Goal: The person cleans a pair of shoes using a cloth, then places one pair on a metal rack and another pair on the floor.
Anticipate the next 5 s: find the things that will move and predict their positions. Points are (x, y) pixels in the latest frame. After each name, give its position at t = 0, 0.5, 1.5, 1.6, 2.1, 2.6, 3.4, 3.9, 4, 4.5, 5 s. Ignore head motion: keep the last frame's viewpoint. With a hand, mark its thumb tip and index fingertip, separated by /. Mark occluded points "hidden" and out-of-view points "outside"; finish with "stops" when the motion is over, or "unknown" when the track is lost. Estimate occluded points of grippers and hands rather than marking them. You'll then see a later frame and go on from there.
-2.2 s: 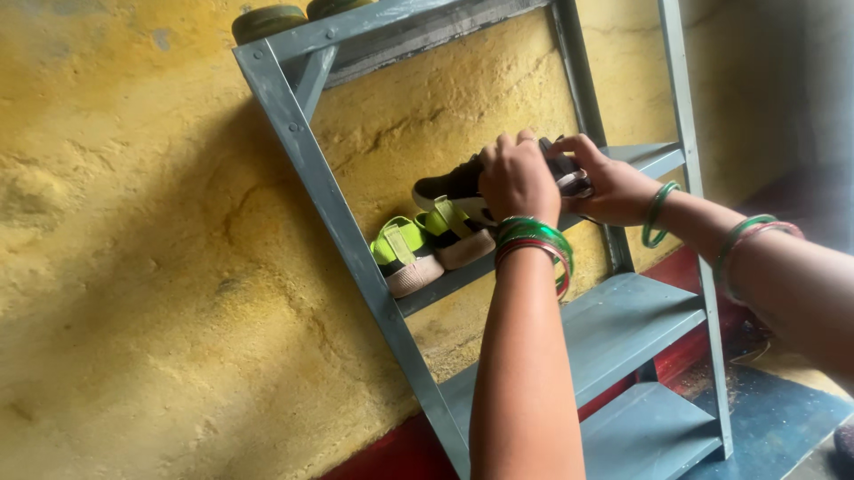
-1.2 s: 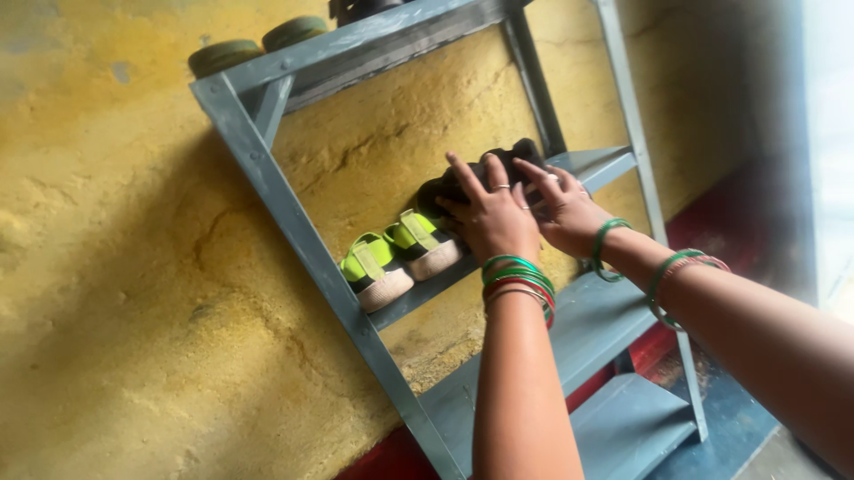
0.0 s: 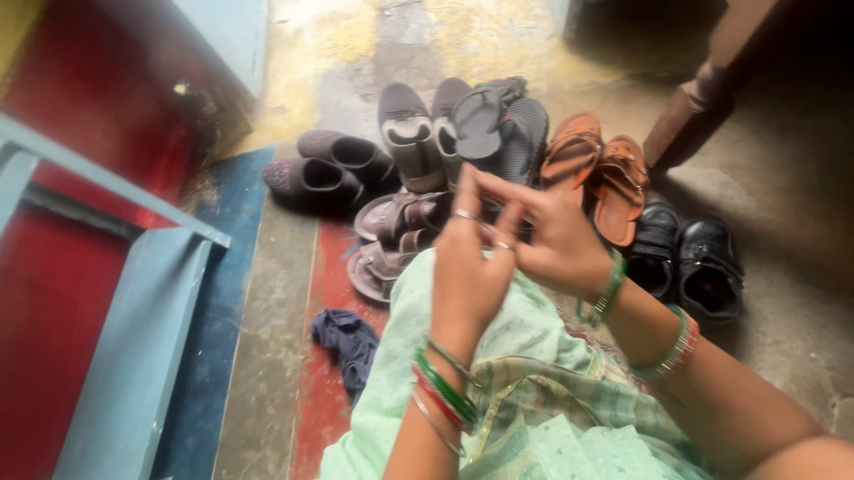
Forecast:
black leather strap shoe: (653, 251) (653, 251) (745, 389) (704, 397) (275, 404) (277, 409) (294, 398) stops
black leather strap shoe: (709, 269) (709, 269) (771, 360) (728, 366) (309, 431) (287, 384) (292, 375) (275, 379) (281, 373) (321, 373) (330, 380)
dark blue cloth: (347, 347) (347, 347) (347, 347) (347, 347) (347, 347) (347, 347) (336, 375) (373, 380) (371, 381) (377, 367) (375, 365)
left hand: (514, 209)/(462, 160) (736, 308)/(690, 256) (705, 356)/(690, 331) (661, 363)/(651, 340) (288, 432)/(297, 422) (313, 427)/(312, 421) (345, 401)/(342, 394) (329, 396)/(334, 392) (331, 400)/(334, 396) (375, 396)/(370, 401) (375, 400)/(367, 407)
right hand: (488, 234)/(477, 173) (753, 302)/(746, 273) (711, 357)/(691, 272) (673, 354)/(643, 275) (351, 430)/(289, 390) (343, 416)/(298, 398) (329, 343)/(298, 331) (310, 367)/(304, 360) (310, 361)/(307, 355) (333, 331)/(313, 331) (339, 342)/(323, 351)

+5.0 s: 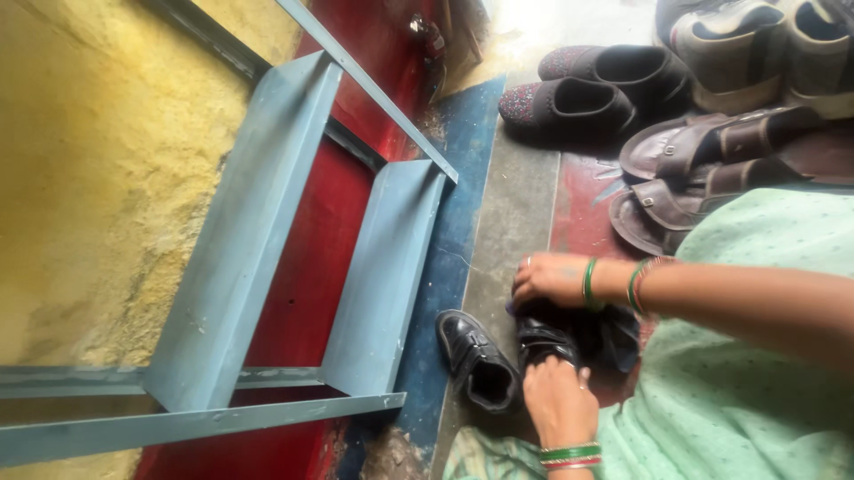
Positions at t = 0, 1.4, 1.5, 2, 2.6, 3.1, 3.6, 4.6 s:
black leather strap shoe: (547, 340) (543, 296) (540, 290) (528, 298) (525, 293) stops
dark blue cloth: (603, 331) (607, 293) (599, 276) (577, 309) (575, 274) (579, 270) (592, 299) (552, 285)
left hand: (589, 371)/(577, 378) (583, 330)/(578, 335) (579, 324)/(572, 331) (575, 331)/(569, 328) (572, 322)/(563, 322) (568, 321)/(560, 322) (564, 326)/(560, 320) (566, 329)/(564, 325)
right hand: (542, 296)/(521, 304) (570, 251)/(541, 259) (571, 229)/(546, 236) (566, 274)/(522, 280) (553, 241)/(517, 230) (560, 239)/(538, 235) (575, 272)/(552, 263) (566, 300)/(542, 282)

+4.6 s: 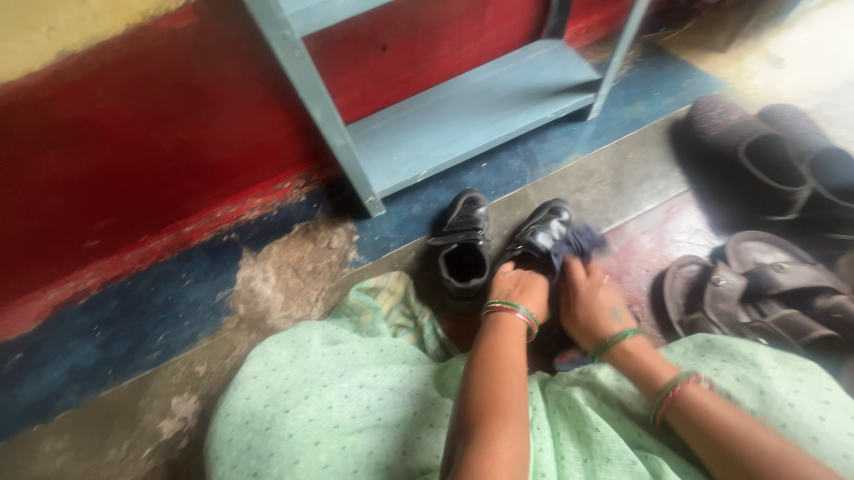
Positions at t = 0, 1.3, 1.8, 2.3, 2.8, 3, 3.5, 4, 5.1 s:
black leather strap shoe: (538, 245) (542, 240) (523, 244) (524, 248) (547, 253) (557, 264) (554, 288) (567, 296) (589, 281)
dark blue cloth: (576, 260) (582, 236) (554, 242) (564, 257) (580, 306) (646, 290) (585, 255) (619, 249) (553, 307)
left hand: (537, 300)/(537, 297) (547, 254)/(550, 272) (515, 275)/(519, 288) (544, 251)/(531, 289) (551, 263)/(538, 295) (576, 297)/(548, 302) (576, 329)/(577, 319) (588, 341)/(588, 333) (590, 344)/(586, 337)
right hand: (569, 281)/(568, 253) (588, 259)/(594, 230) (544, 272)/(538, 237) (541, 200)/(545, 187) (606, 319)/(602, 284) (684, 277)/(679, 244) (595, 276)/(591, 243) (647, 263)/(641, 232) (547, 331)/(523, 309)

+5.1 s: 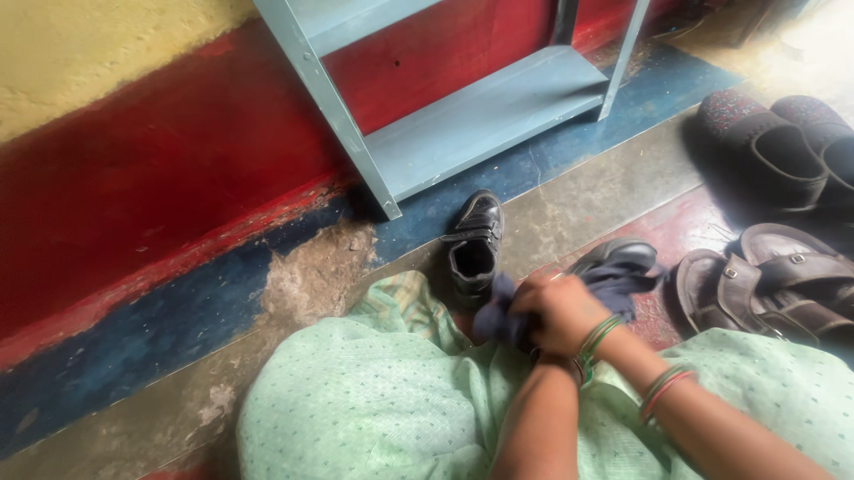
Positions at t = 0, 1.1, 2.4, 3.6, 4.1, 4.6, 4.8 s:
black leather strap shoe: (594, 277) (574, 286) (570, 276) (574, 250) stops
dark blue cloth: (554, 300) (637, 241) (600, 242) (598, 247) (626, 263) stops
left hand: (595, 338)/(593, 332) (579, 341)/(572, 338) (584, 319)/(580, 316) (560, 273)/(564, 226) (571, 268)/(556, 230) (569, 263)/(552, 232) (568, 259)/(565, 238)
right hand: (549, 323)/(526, 302) (647, 244)/(637, 221) (630, 244)/(609, 226) (614, 260)/(611, 243) (640, 249)/(647, 218) (602, 251)/(614, 237) (613, 241)/(625, 235)

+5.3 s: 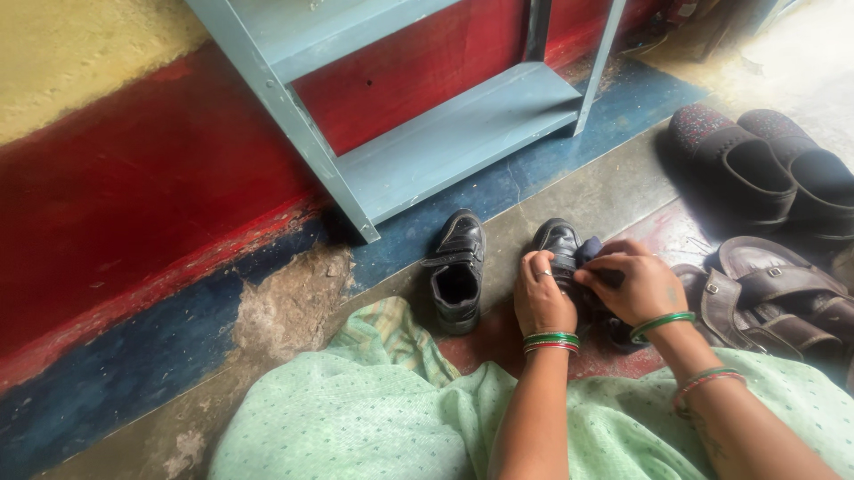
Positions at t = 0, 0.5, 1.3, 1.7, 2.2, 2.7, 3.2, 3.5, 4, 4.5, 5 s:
dark blue cloth: (603, 277) (604, 284) (586, 284) (641, 275) (669, 277) (668, 260) (613, 297) (612, 301) (674, 279) (616, 331) (623, 344)
left hand: (553, 283)/(551, 256) (554, 287)/(551, 262) (551, 275)/(557, 251) (548, 280)/(553, 251) (548, 278)/(553, 254) (548, 281)/(553, 255) (549, 280)/(554, 256) (548, 280)/(553, 255) (544, 281)/(550, 256) (546, 279)/(549, 256) (568, 269)/(574, 248)
right hand: (581, 271)/(592, 262) (576, 267)/(582, 257) (584, 265)/(571, 256) (661, 219)/(662, 216) (700, 216)/(727, 177) (693, 226)/(732, 199) (603, 285)/(592, 268) (598, 284)/(584, 277) (696, 235)/(692, 224) (584, 295)/(596, 284) (594, 299)/(601, 289)

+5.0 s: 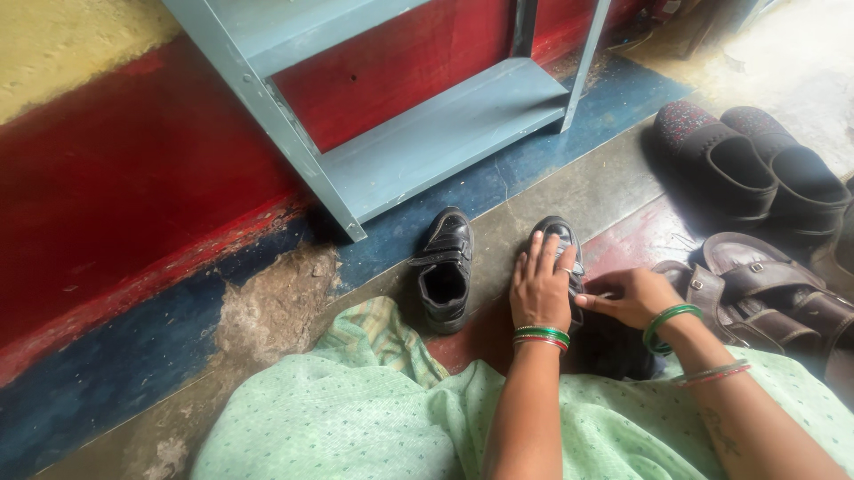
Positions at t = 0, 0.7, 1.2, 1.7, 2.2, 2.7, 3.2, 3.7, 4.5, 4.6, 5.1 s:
black leather strap shoe: (556, 271) (547, 267) (548, 266) (549, 264) (536, 267) (562, 272) (574, 276) (578, 298) (559, 287) stops
dark blue cloth: (614, 340) (601, 326) (649, 305) (607, 243) (590, 291) (580, 251) (639, 249) (659, 261) (630, 284) (613, 291) (630, 284)
left hand: (560, 266)/(565, 245) (559, 272)/(550, 248) (549, 268)/(549, 248) (547, 272)/(531, 242) (520, 278)/(512, 251) (549, 279)/(534, 249) (557, 275)/(552, 264) (551, 261)/(566, 256) (510, 280)/(508, 268) stops
right hand: (585, 296)/(592, 285) (587, 269)/(586, 274) (655, 252)/(684, 210) (645, 219)/(629, 208) (597, 306)/(603, 273) (599, 270)/(599, 246) (675, 252)/(652, 211) (679, 224)/(693, 227) (590, 265)/(579, 251) (609, 273)/(593, 259) (600, 268)/(582, 253)

